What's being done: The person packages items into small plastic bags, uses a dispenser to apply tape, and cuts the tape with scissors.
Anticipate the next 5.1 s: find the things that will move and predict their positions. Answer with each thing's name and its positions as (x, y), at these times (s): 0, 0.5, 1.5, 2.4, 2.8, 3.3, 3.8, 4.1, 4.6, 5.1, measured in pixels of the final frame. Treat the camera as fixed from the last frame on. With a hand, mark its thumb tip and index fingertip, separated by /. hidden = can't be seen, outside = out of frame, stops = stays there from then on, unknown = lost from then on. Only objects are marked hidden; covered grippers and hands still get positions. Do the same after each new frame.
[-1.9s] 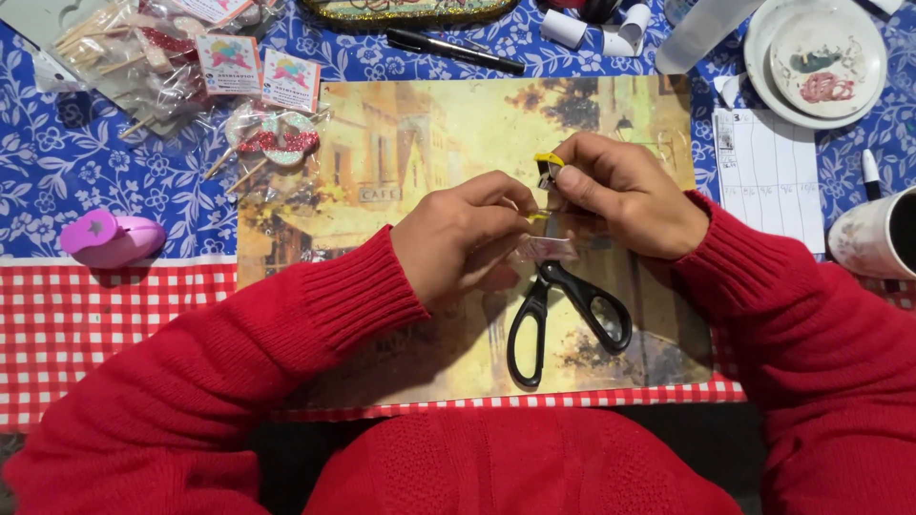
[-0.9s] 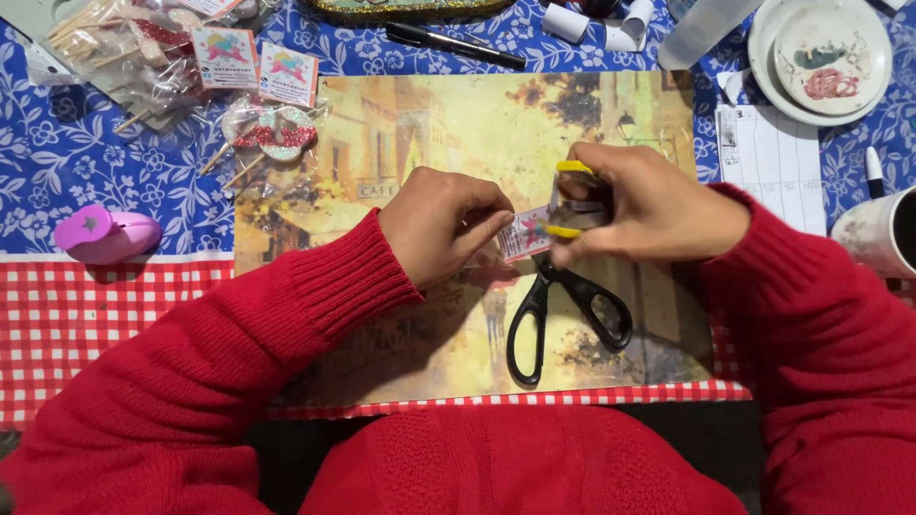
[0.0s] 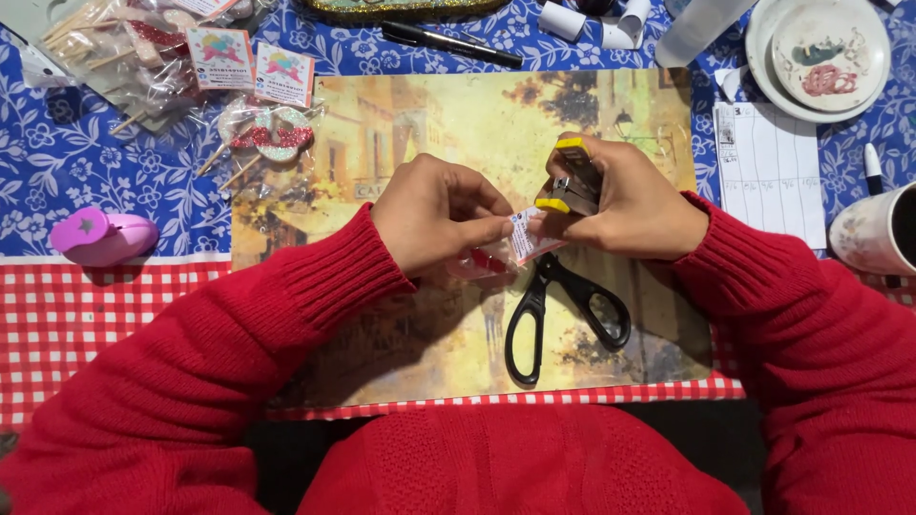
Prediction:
small yellow and metal stapler: (571, 179) (589, 206) (538, 242) (533, 249) (524, 252) (519, 250) (573, 197) (595, 125) (625, 137) (625, 137)
labeled clear bag with red and white ornament: (497, 253) (500, 237) (504, 253) (504, 257) (500, 253) (502, 251) (503, 246) (502, 201) (496, 188) (518, 204)
left hand: (501, 227)/(503, 219) (493, 213)/(494, 208) (503, 237)/(507, 229) (508, 243)/(513, 233) (534, 286)/(496, 229) (530, 279)/(509, 235) (497, 276)/(501, 201) (504, 228)/(505, 186) (498, 217)/(501, 159) (497, 265)/(505, 232)
right hand: (544, 239)/(560, 189) (571, 248)/(564, 181) (527, 281)/(528, 226) (522, 280)/(527, 234) (531, 275)/(526, 236) (525, 264)/(525, 233) (560, 212)/(550, 181) (578, 134)/(585, 106) (528, 190)/(519, 177) (530, 186)/(519, 163)

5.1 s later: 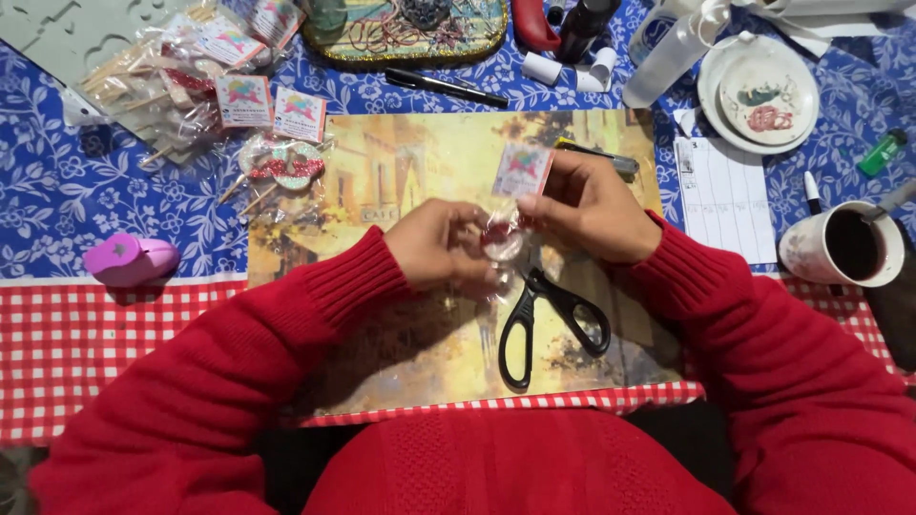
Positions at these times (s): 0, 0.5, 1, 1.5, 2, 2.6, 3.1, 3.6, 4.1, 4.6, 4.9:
pink star paper punch: (130, 259) (130, 259) (313, 209) (509, 156) (528, 172) (537, 213) (527, 232) (531, 233) (527, 243) stops
labeled clear bag with red and white ornament: (510, 215) (401, 291) (413, 350) (473, 271) (472, 276) (478, 279) (477, 288) (480, 290) (484, 303) stops
left hand: (490, 274)/(497, 242) (397, 281)/(410, 257) (414, 334)/(432, 320) (486, 246)/(501, 249) (479, 262)/(472, 264) (486, 252)/(480, 263) (492, 264)/(484, 269) (497, 271)/(487, 238) (500, 285)/(490, 240) (497, 285)/(487, 246) (498, 284)/(484, 251)
right hand: (521, 197)/(510, 175) (403, 204)/(420, 194) (163, 261)/(127, 245) (535, 121)/(483, 139) (552, 193)/(498, 170) (534, 183)/(506, 205) (523, 201)/(503, 213) (520, 187)/(514, 217) (516, 185)/(508, 221) (508, 193)/(516, 231) (514, 189)/(523, 233)

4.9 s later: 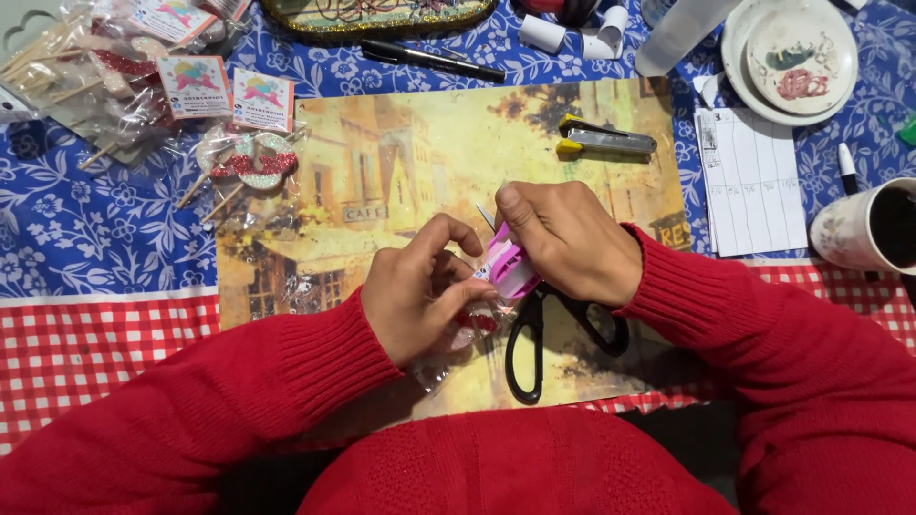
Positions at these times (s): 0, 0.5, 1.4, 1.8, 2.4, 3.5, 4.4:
pink star paper punch: (512, 265) (508, 264) (497, 237) (547, 190) (537, 204) (532, 202) (524, 221)
labeled clear bag with red and white ornament: (472, 310) (473, 310) (477, 273) (476, 278) (346, 242) (320, 243) (320, 243)
labeled clear bag with red and white ornament: (262, 143) (262, 143) (262, 143) (262, 143) (262, 143) (287, 120) (463, 289)
left hand: (489, 286)/(473, 252) (487, 287)/(477, 254) (521, 288)/(487, 209) (495, 274)/(488, 206) (357, 219)/(342, 191) (303, 82)/(295, 47) (485, 242)/(484, 231)
right hand: (503, 186)/(514, 230) (501, 184)/(511, 218) (496, 189)/(517, 194) (553, 145)/(546, 151) (538, 155)/(539, 159) (532, 150)/(530, 159) (517, 162)/(523, 176)

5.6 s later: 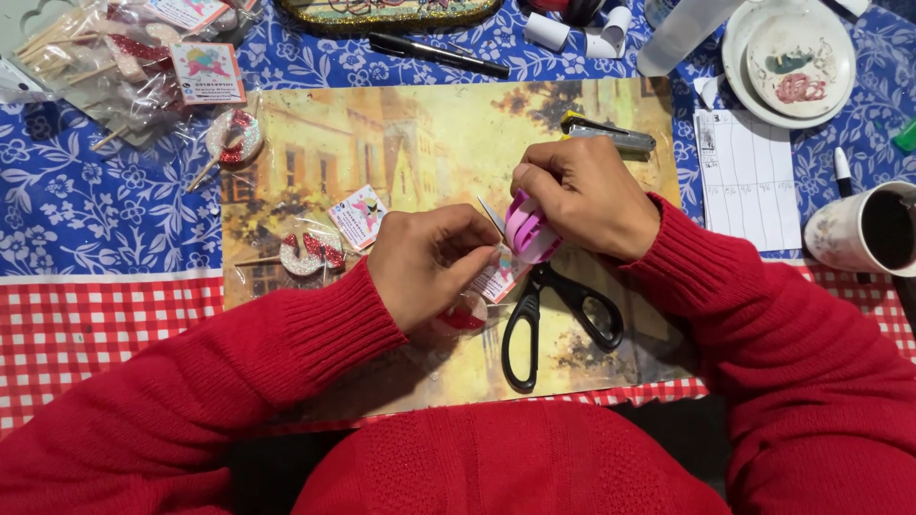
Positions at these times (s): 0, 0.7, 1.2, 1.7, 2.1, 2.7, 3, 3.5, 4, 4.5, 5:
pink star paper punch: (532, 229) (519, 261) (516, 260) (514, 259) (512, 259) (495, 261) (516, 221) (547, 174) (546, 180) stops
labeled clear bag with red and white ornament: (472, 296) (483, 293) (484, 297) (484, 297) (483, 297) (480, 295) (478, 279) (315, 187) (311, 225) stops
left hand: (494, 253)/(494, 242) (495, 245)/(493, 233) (486, 281)/(476, 267) (486, 281)/(477, 267) (486, 281)/(477, 269) (510, 283)/(493, 246) (493, 283)/(491, 223) (326, 187)/(324, 158) (232, 85)/(186, 45) (195, 84)/(145, 47) (167, 3)/(174, 23)
right hand: (522, 169)/(525, 183) (500, 196)/(518, 216) (504, 193)/(515, 214) (503, 195)/(514, 214) (503, 189)/(516, 208) (500, 199)/(522, 217) (516, 162)/(524, 176) (552, 105)/(559, 134) (548, 110)/(555, 140) stops

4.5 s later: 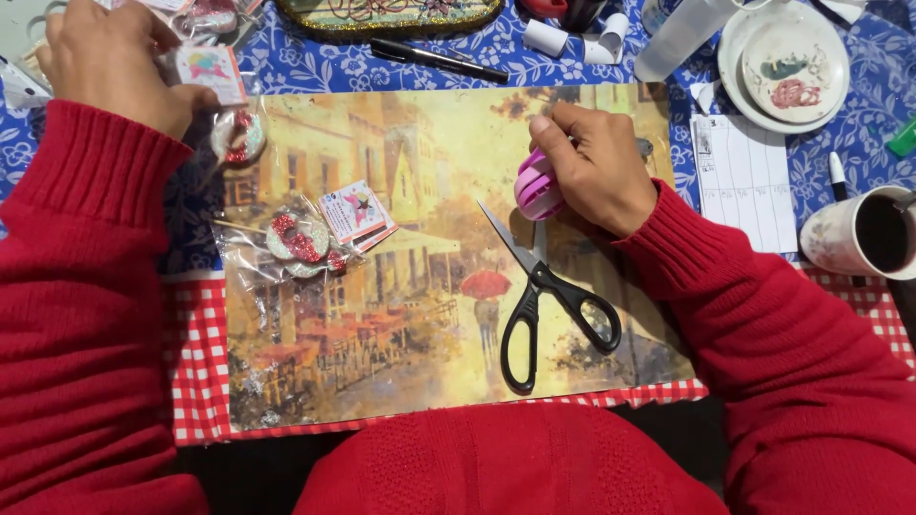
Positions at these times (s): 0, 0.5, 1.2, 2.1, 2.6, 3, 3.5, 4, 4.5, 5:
pink star paper punch: (538, 186) (540, 186) (537, 213) (523, 221) (519, 232) (517, 234) (508, 232) (509, 227) (552, 164) (542, 172)
labeled clear bag with red and white ornament: (229, 114) hidden (478, 270) (479, 267) (488, 272) (485, 272) (485, 260) (485, 256) (400, 211) (258, 162)
left hand: (203, 93)/(155, 58) (182, 18)/(189, 36) (497, 226)/(503, 216) (494, 219)/(496, 206) (489, 236)/(503, 213) (488, 236)/(500, 213) (520, 264)/(501, 202) (518, 273)/(498, 210) (394, 208)/(400, 182) (241, 135)/(230, 113)
right hand: (538, 120)/(547, 147) (541, 116)/(545, 148) (531, 138)/(542, 174) (514, 151)/(530, 182) (508, 159)/(521, 193) (507, 157)/(522, 194) (515, 160)/(531, 189) (512, 172)/(529, 191) (565, 87)/(555, 124) (548, 97)/(550, 135)

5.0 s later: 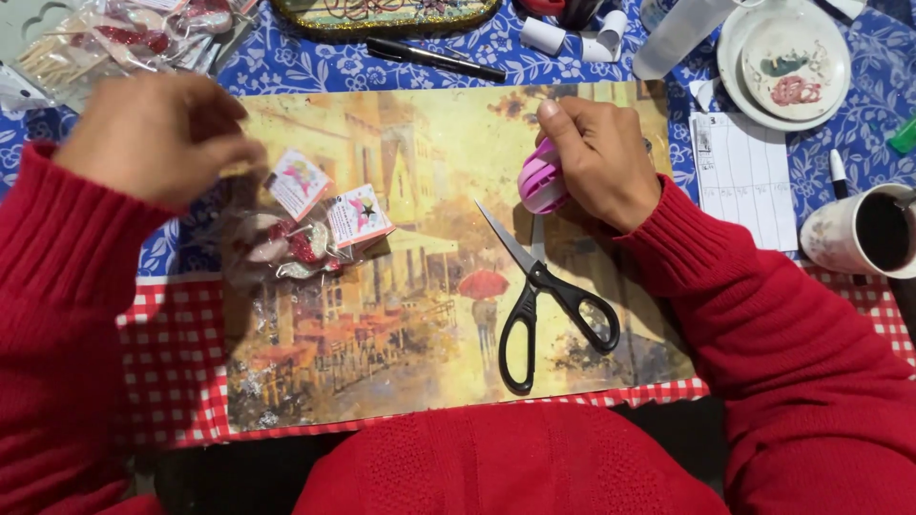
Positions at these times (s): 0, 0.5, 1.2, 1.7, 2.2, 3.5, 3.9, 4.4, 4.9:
pink star paper punch: (542, 180) (537, 183) (537, 185) (539, 196) (524, 222) (512, 237) (510, 239) (513, 233) (539, 192)
labeled clear bag with red and white ornament: (137, 31) (154, 43) (176, 58) (457, 276) (475, 270) (483, 275) (482, 276) (481, 273) (268, 179)
left hand: (240, 143)/(229, 121) (194, 32)/(127, 8) (179, 27)/(166, 9) (473, 262)/(484, 244) (486, 252)/(482, 234) (486, 247)/(485, 235) (484, 249)/(486, 236) (477, 244)/(478, 227) (261, 153)/(260, 144)
right hand: (548, 105)/(551, 143) (540, 110)/(547, 144) (538, 112)/(545, 146) (540, 117)/(537, 161) (522, 144)/(529, 180) (505, 161)/(522, 200) (507, 162)/(526, 196) (508, 165)/(524, 184) (541, 118)/(548, 153)

